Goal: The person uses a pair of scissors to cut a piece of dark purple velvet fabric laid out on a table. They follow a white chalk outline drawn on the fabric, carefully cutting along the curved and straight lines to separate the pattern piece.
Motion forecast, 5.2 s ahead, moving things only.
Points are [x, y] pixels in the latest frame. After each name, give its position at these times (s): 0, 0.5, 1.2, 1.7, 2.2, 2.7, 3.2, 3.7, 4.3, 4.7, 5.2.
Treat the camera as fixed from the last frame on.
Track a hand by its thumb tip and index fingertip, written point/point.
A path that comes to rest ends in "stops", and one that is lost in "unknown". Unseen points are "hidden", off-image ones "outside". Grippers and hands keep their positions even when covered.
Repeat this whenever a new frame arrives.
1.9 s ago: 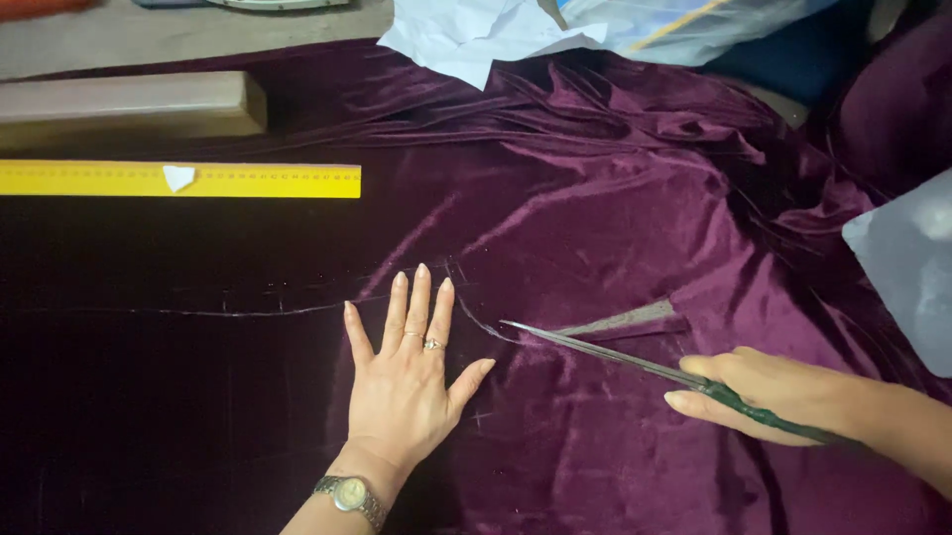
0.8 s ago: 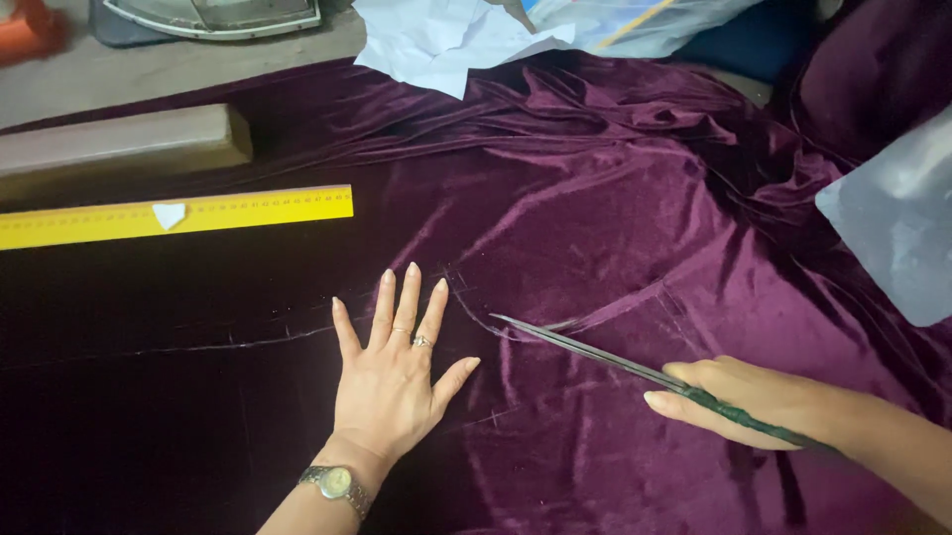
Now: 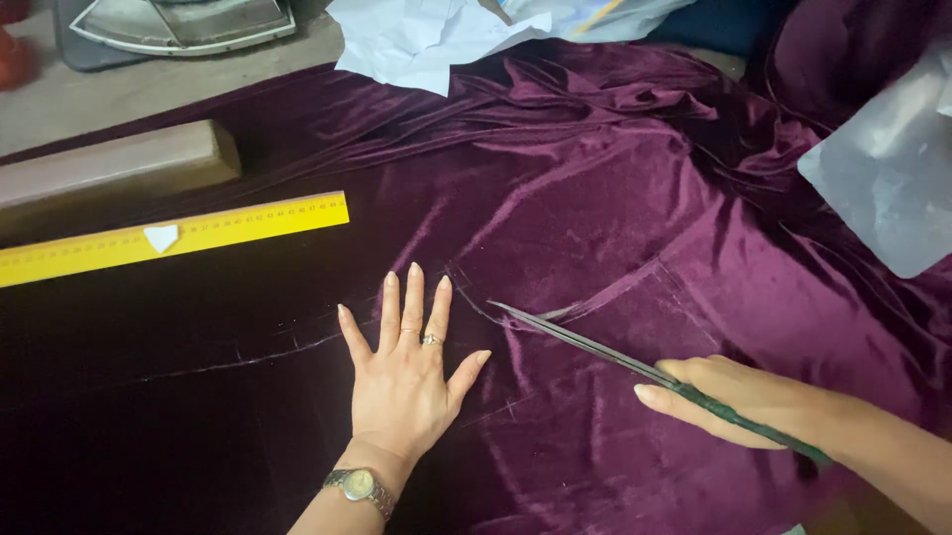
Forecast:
green-handled scissors: [657, 376] [656, 390] [633, 405] [609, 404] [601, 414] [583, 404] [599, 399] [621, 309] [612, 253] [584, 220] [575, 218]
left hand: [487, 356]/[445, 281] [486, 356]/[442, 280] [484, 356]/[440, 278] [485, 354]/[424, 276] [485, 355]/[427, 277] [486, 353]/[427, 275] [482, 355]/[423, 277] [494, 351]/[434, 286] [552, 387]/[515, 339] stops
right hand: [640, 394]/[695, 402] [634, 403]/[686, 413] [608, 416]/[651, 438] [579, 408]/[624, 437] [569, 411]/[605, 447] [547, 395]/[587, 435] [565, 402]/[600, 437] [614, 328]/[642, 358] [613, 253]/[636, 291] [587, 236]/[616, 237] [578, 238]/[609, 222]

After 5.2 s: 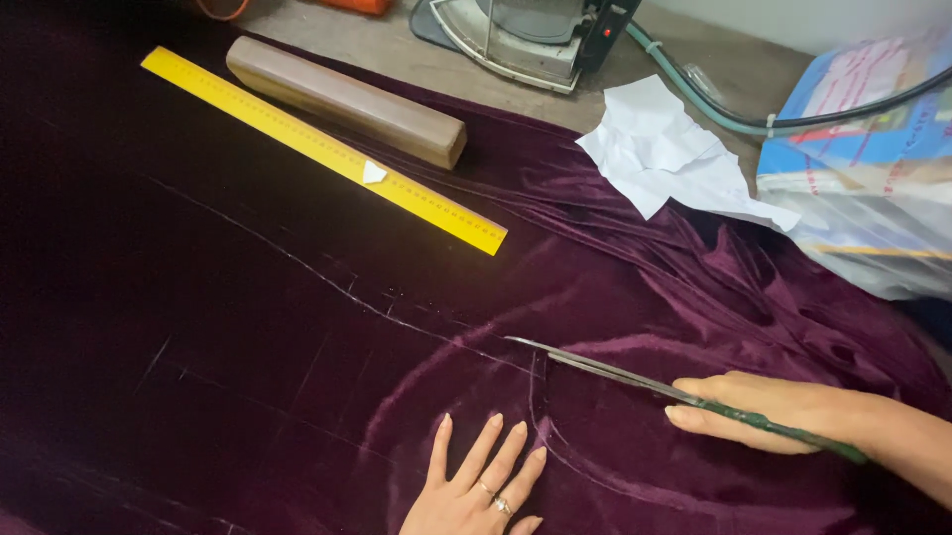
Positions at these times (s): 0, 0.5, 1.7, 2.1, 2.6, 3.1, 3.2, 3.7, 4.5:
green-handled scissors: [681, 397] [683, 399] [605, 372] [588, 368] [548, 360] [544, 361] [541, 362] [488, 349] [446, 330]
left hand: [546, 515]/[545, 451] [546, 517]/[542, 450] [396, 423]/[351, 346] [393, 422]/[347, 346] [391, 419]/[340, 345] [386, 418]/[334, 345] [386, 421]/[334, 345] [386, 420]/[327, 345] [385, 417]/[315, 339]
right hand: [670, 416]/[711, 428] [673, 420]/[700, 440] [586, 391]/[620, 412] [570, 385]/[619, 389] [526, 375]/[567, 394] [519, 375]/[570, 384] [520, 377]/[563, 392] [462, 359]/[508, 370] [420, 338]/[467, 361]

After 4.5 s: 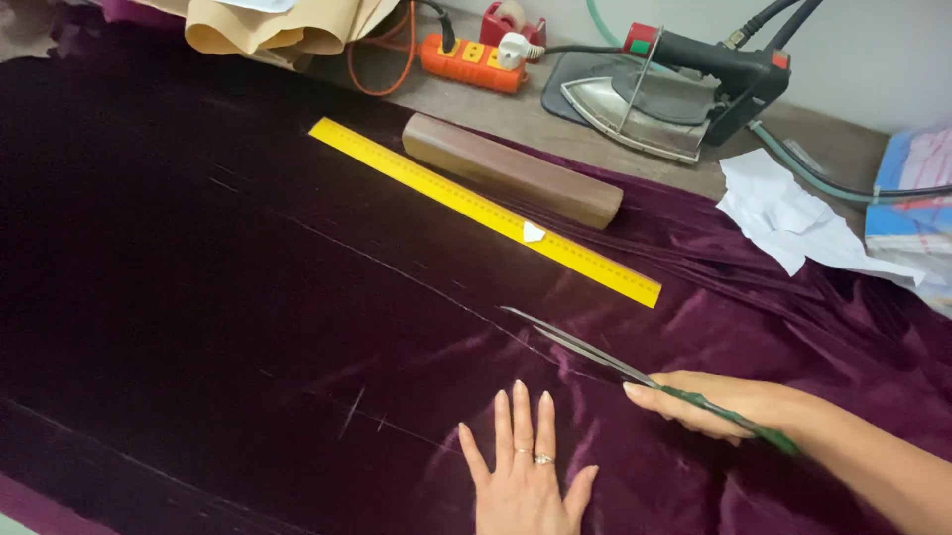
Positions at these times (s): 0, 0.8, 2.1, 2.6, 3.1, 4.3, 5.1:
green-handled scissors: [649, 382] [631, 368] [559, 329] [561, 322] [519, 302] [470, 272] [434, 259]
left hand: [595, 468]/[543, 394] [434, 378]/[386, 314] [399, 371]/[352, 302] [399, 367]/[350, 298] [397, 366]/[348, 296] [338, 342]/[285, 272] [232, 304]/[179, 242]
right hand: [626, 390]/[671, 412] [609, 375]/[656, 402] [538, 337]/[578, 354] [539, 331]/[577, 348] [498, 312]/[543, 315] [445, 281]/[490, 296] [412, 269]/[455, 280]

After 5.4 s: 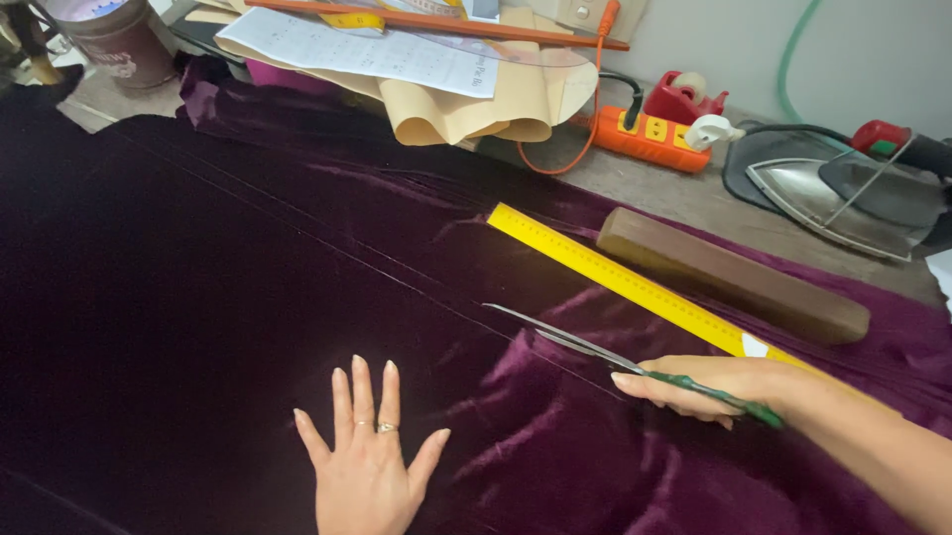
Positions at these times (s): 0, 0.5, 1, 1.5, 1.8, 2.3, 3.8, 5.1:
green-handled scissors: [637, 369] [640, 372] [581, 340] [579, 337] [540, 318] [541, 319] [437, 261] [391, 245]
left hand: [447, 434]/[389, 367] [449, 434]/[390, 364] [451, 432]/[391, 362] [405, 409]/[346, 339] [290, 336]/[237, 281] [286, 334]/[230, 277] [284, 331]/[220, 271] [280, 334]/[205, 273]
right hand: [617, 383]/[668, 398] [618, 385]/[680, 412] [556, 349]/[608, 373] [553, 348]/[604, 362] [519, 328]/[566, 343] [519, 330]/[564, 341] [415, 273]/[476, 293] [371, 252]/[413, 276]

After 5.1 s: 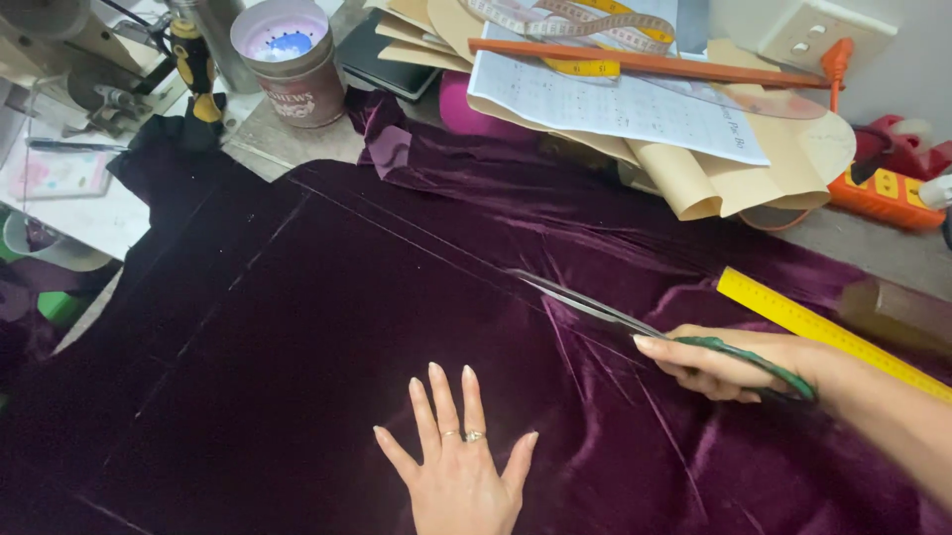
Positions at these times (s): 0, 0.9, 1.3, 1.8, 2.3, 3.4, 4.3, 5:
green-handled scissors: [660, 336] [622, 316] [586, 289] [584, 301] [537, 269] [501, 251] [488, 245] [457, 232]
left hand: [534, 434]/[465, 371] [361, 320]/[300, 270] [361, 319]/[297, 266] [358, 323]/[294, 270] [359, 321]/[295, 269] [359, 323]/[292, 272] [357, 322]/[287, 271] [355, 322]/[282, 268]
right hand: [639, 344]/[692, 374] [601, 328]/[647, 331] [567, 302]/[609, 321] [559, 312]/[606, 318] [514, 282]/[565, 301] [479, 259]/[528, 284] [464, 247]/[512, 281] [433, 242]/[492, 264]

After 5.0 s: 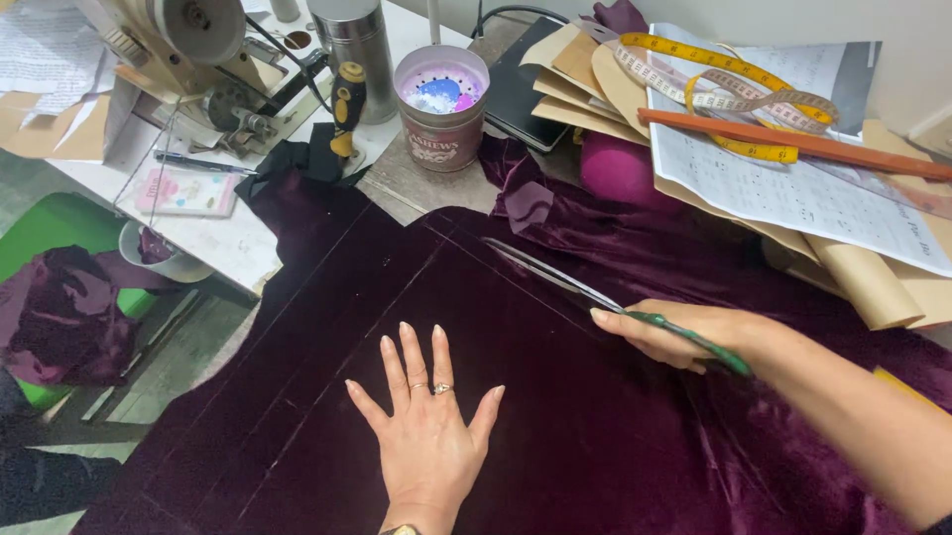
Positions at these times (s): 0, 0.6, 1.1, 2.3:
green-handled scissors: [620, 311] [584, 289] [567, 277] [721, 375]
right hand: [594, 318]/[657, 350] [557, 293]/[617, 319] [538, 279]/[591, 312] [697, 388]/[738, 413]

